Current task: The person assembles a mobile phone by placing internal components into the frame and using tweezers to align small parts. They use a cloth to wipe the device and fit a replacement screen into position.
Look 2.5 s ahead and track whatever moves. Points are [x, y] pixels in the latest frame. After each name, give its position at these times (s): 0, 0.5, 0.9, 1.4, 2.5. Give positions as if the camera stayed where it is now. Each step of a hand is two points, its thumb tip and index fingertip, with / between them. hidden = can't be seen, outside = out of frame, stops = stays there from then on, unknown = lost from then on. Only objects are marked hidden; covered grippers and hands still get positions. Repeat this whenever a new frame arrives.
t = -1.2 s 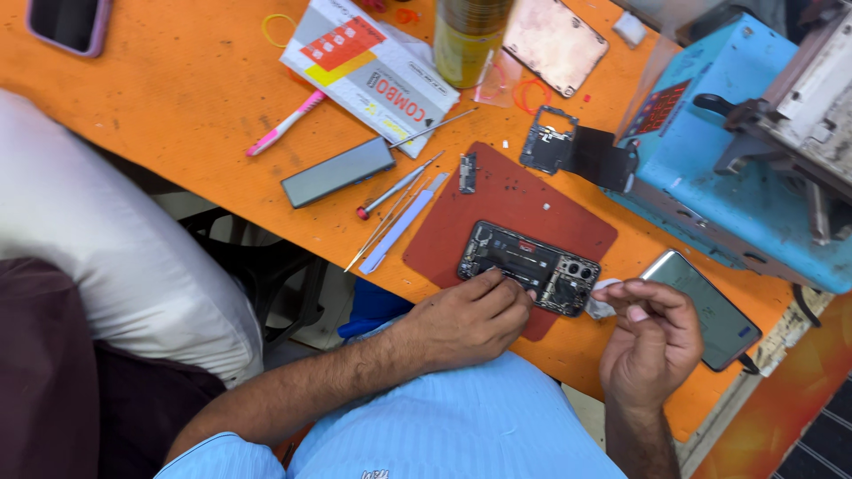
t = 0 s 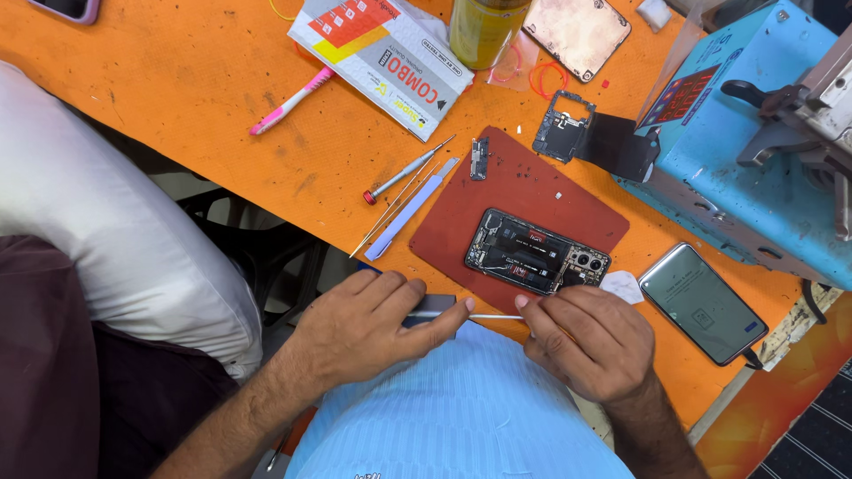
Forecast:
gray rectangular tool with thin metal rod: [410, 313] [413, 358] [393, 371] [383, 331] [367, 341]
left hand: [430, 326]/[458, 301] [437, 388]/[450, 337] [412, 400]/[432, 348] [409, 355]/[418, 305] [391, 351]/[378, 318]
right hand: [539, 308]/[530, 297] [547, 352]/[563, 342] [605, 370]/[608, 374] [521, 311]/[514, 298] [457, 285]/[480, 249]

